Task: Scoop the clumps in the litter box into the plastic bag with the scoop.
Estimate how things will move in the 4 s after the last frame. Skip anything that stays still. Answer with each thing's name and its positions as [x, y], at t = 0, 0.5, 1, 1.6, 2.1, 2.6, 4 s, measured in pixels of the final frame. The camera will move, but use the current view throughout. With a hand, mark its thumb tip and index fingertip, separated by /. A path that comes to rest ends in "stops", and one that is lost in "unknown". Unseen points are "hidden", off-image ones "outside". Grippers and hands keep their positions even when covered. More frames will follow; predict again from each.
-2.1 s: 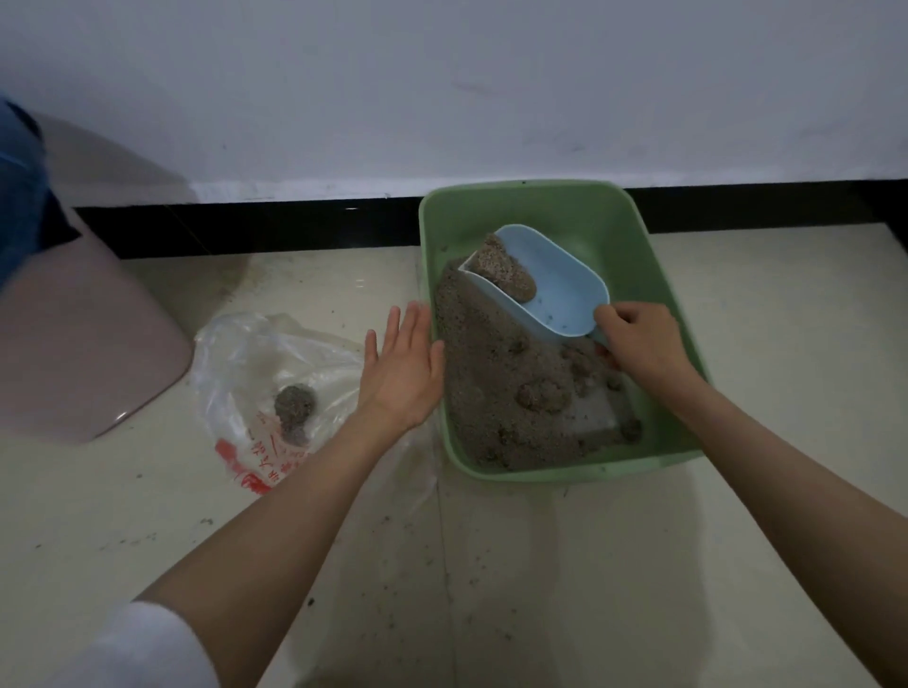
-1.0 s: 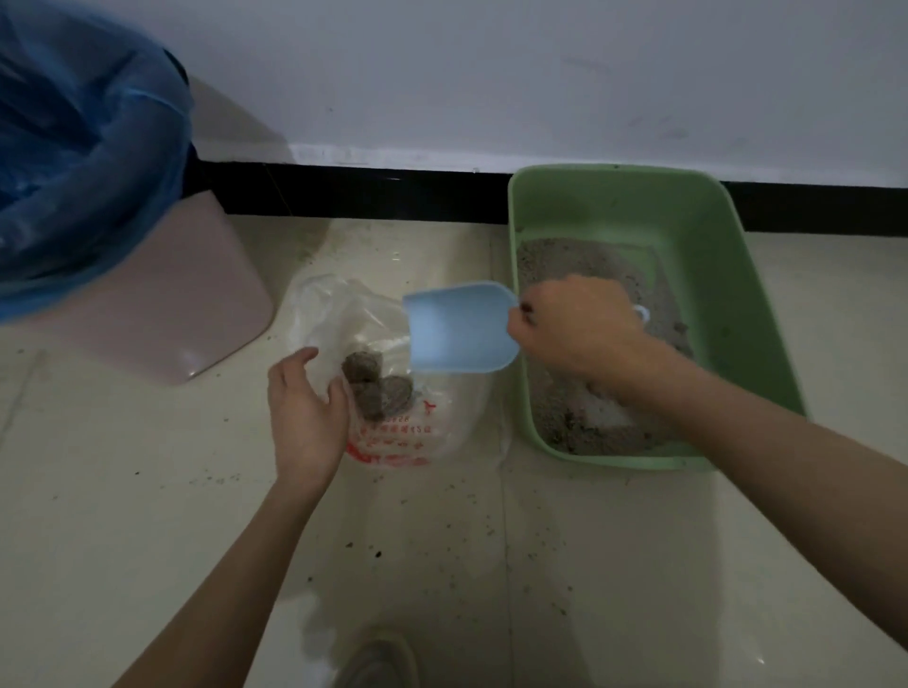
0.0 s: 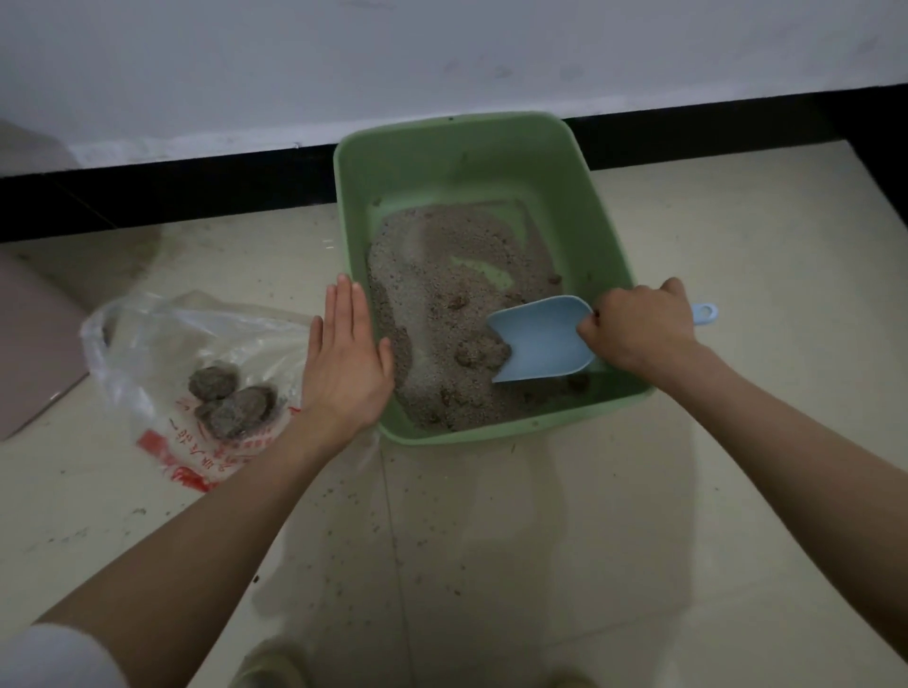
light blue plastic scoop: [548, 338] [530, 331] [472, 344] [431, 323] [460, 335] [465, 282] [522, 317]
rough gray litter clump: [480, 352] [462, 354] [425, 368] [409, 350] [415, 343] [410, 282] [283, 432]
left hand: [384, 333]/[348, 277] [383, 331]/[348, 279] [381, 330]/[349, 280] [375, 344]/[351, 281] [374, 342]/[349, 282] [321, 354]/[301, 293] [383, 342]/[344, 292]
right hand: [597, 306]/[615, 333] [578, 283]/[605, 316] [515, 306]/[536, 331] [467, 281]/[494, 309] [513, 328]/[533, 349] [535, 293]/[551, 326] [575, 313]/[596, 346]

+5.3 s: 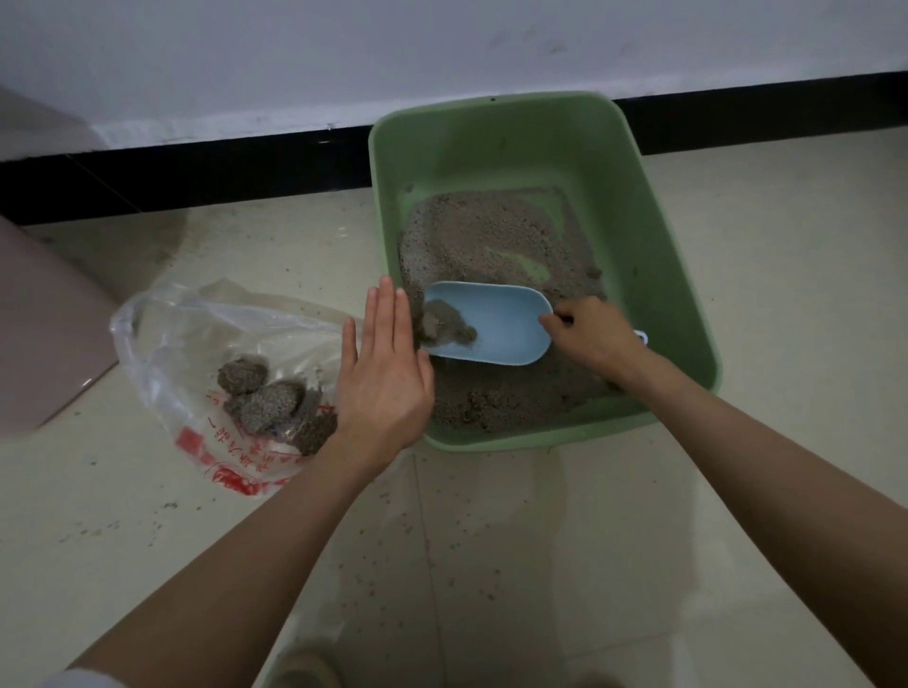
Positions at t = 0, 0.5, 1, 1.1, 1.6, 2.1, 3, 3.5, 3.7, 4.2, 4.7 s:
light blue plastic scoop: [494, 322] [456, 294] [449, 295] [451, 292] [476, 289] [500, 281] [318, 379] [387, 301] [514, 280] [656, 366] [634, 309]
small litter clump: [445, 323] [435, 323] [424, 328] [423, 327] [420, 308] [498, 289] [360, 370] [312, 399] stops
left hand: [420, 340]/[390, 281] [418, 348]/[391, 284] [416, 352]/[392, 285] [416, 352]/[392, 285] [418, 350]/[394, 286] [415, 344]/[387, 284] [204, 421]/[138, 397] [161, 428]/[158, 403] [238, 395]/[228, 365] [441, 352]/[407, 293] [443, 352]/[406, 292]
right hand: [545, 313]/[562, 338] [501, 252]/[512, 272] [485, 243]/[503, 263] [492, 244]/[509, 267] [529, 255]/[550, 292] [555, 277]/[573, 311] [349, 334]/[390, 360] [445, 279]/[477, 317] [577, 278]/[607, 331] [719, 357]/[719, 382] [692, 287]/[698, 305]

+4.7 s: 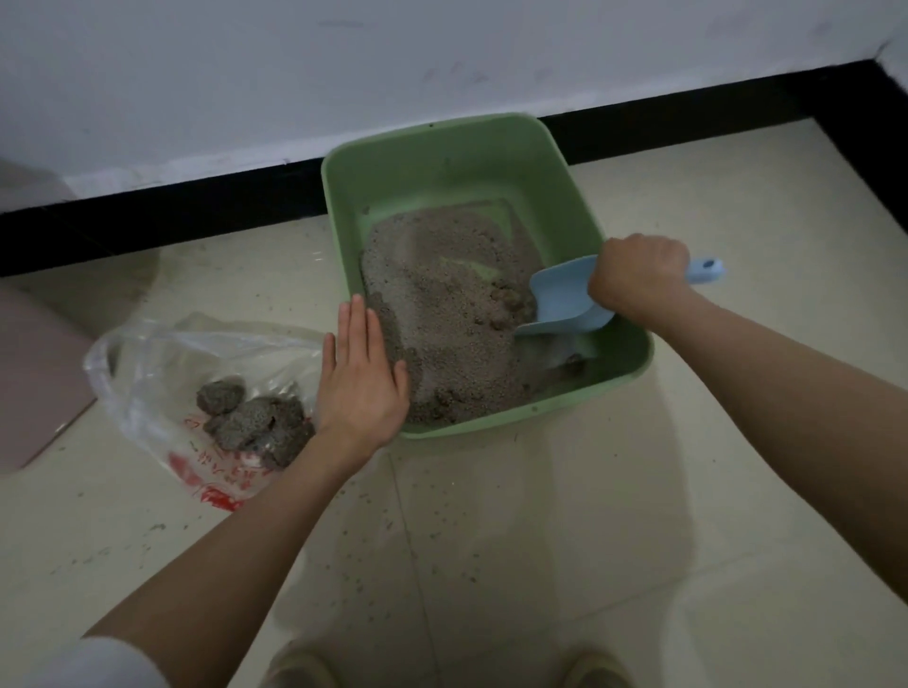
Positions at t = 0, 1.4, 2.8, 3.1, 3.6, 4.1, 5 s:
light blue plastic scoop: [569, 296] [479, 316] [444, 312] [457, 293] [421, 273] [280, 353] [459, 271]
lumpy cluster of litter clumps: [511, 301] [431, 339] [392, 329] [402, 291] [358, 274] [251, 362] [269, 370]
left hand: [401, 351]/[363, 300] [390, 358]/[363, 301] [381, 359]/[344, 302] [377, 352]/[342, 302] [360, 379]/[344, 331] [179, 429]/[131, 431] [317, 385]/[312, 354]
right hand: [615, 271]/[622, 287] [509, 269]/[519, 282] [483, 279]/[497, 306] [504, 281]/[517, 310] [473, 251]/[496, 293] [329, 311]/[351, 343] [503, 226]/[534, 245]

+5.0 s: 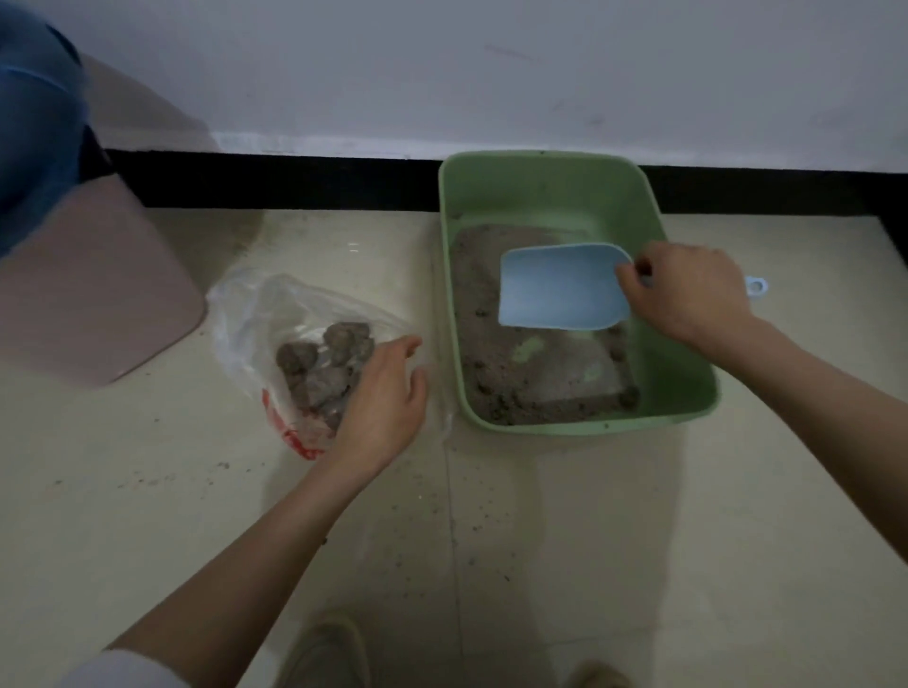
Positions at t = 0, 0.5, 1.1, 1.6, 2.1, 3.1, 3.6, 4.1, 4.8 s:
light blue plastic scoop: [569, 287] [583, 370] [536, 382] [552, 366] [548, 356] [520, 339] [543, 329] [485, 297] [421, 314]
left hand: [418, 363]/[414, 333] [467, 354]/[448, 298] [470, 355]/[455, 296] [463, 316]/[450, 322] [462, 316]/[452, 334] [463, 314]/[453, 332] [463, 312]/[454, 332] [356, 358]/[355, 345] [266, 397]/[263, 401]
right hand: [623, 255]/[645, 278] [614, 320]/[628, 326] [571, 346]/[583, 360] [593, 349]/[608, 368] [592, 340]/[608, 361] [560, 332]/[574, 354] [592, 322]/[602, 346] [544, 282]/[567, 314] [437, 269]/[460, 265]

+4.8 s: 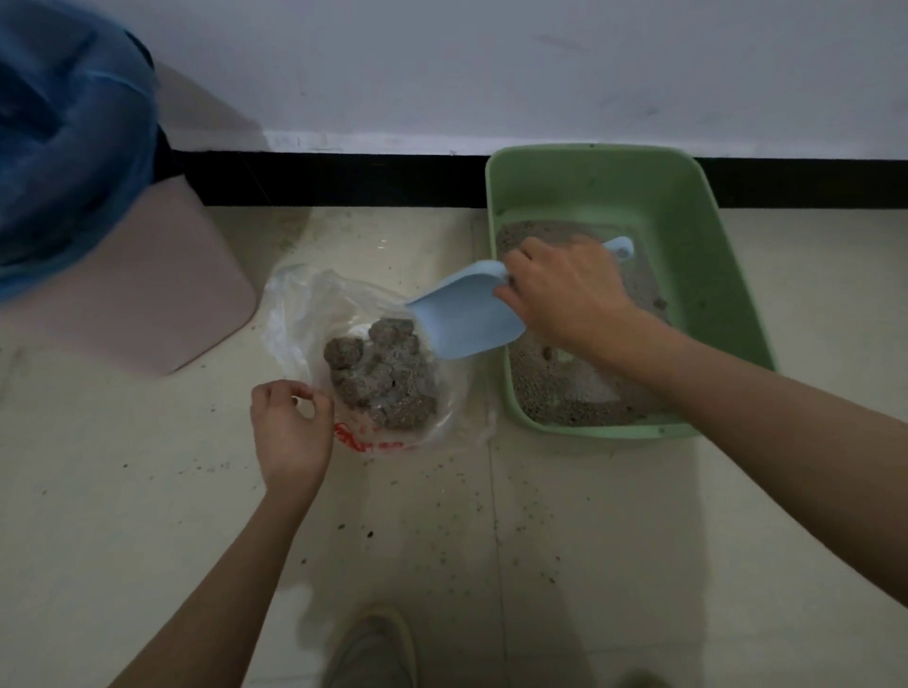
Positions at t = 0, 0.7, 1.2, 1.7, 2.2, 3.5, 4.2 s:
light blue plastic scoop: [471, 312] [624, 362] [599, 342] [596, 366] [571, 379] [628, 332] [561, 304]
left hand: [315, 391]/[312, 396] [508, 334]/[495, 311] [504, 334]/[490, 319] stops
right hand: [490, 266]/[511, 263] [664, 315]/[679, 328] [630, 303]/[646, 319] [619, 320]/[634, 324] [605, 340]/[619, 353] [683, 321]/[697, 328] [605, 293]/[605, 311]

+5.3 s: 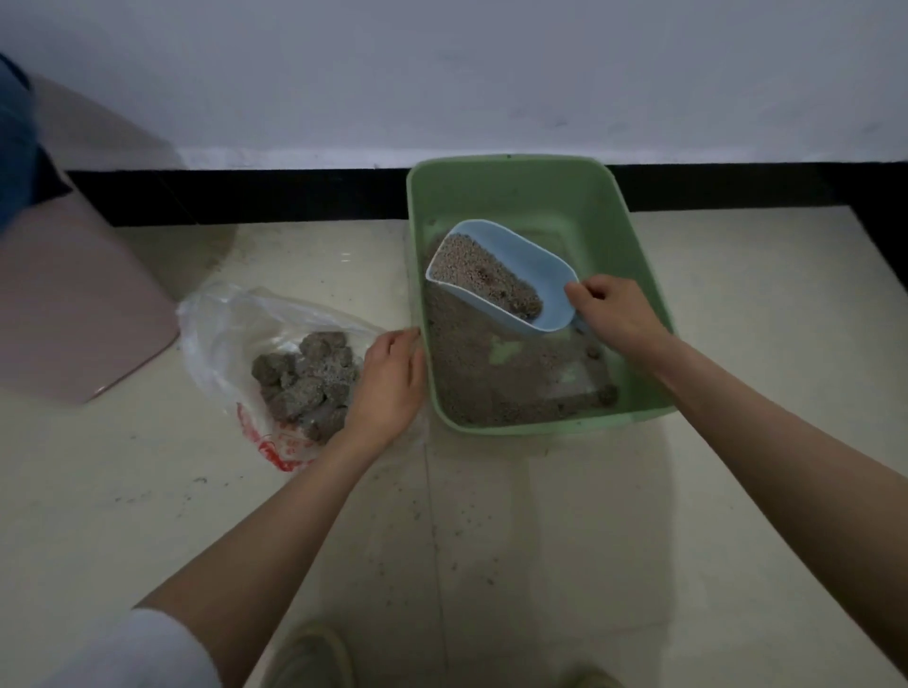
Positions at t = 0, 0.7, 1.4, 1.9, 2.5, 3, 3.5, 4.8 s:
light blue plastic scoop: [511, 277] [333, 348] [594, 297] [603, 314] [628, 350] [599, 369] [623, 369] [523, 283]
left hand: [415, 348]/[411, 327] [237, 407]/[237, 414] [436, 357]/[400, 317] [431, 358]/[402, 322] [431, 359]/[404, 322] [430, 359]/[405, 322] [430, 360]/[405, 324] [432, 363]/[413, 309]
right hand: [568, 283]/[578, 313] [346, 313]/[359, 303] [627, 303]/[647, 334] [634, 305]/[638, 320] [634, 306]/[644, 304] [605, 331]/[628, 332] [654, 347]/[682, 347] [566, 265]/[575, 278]

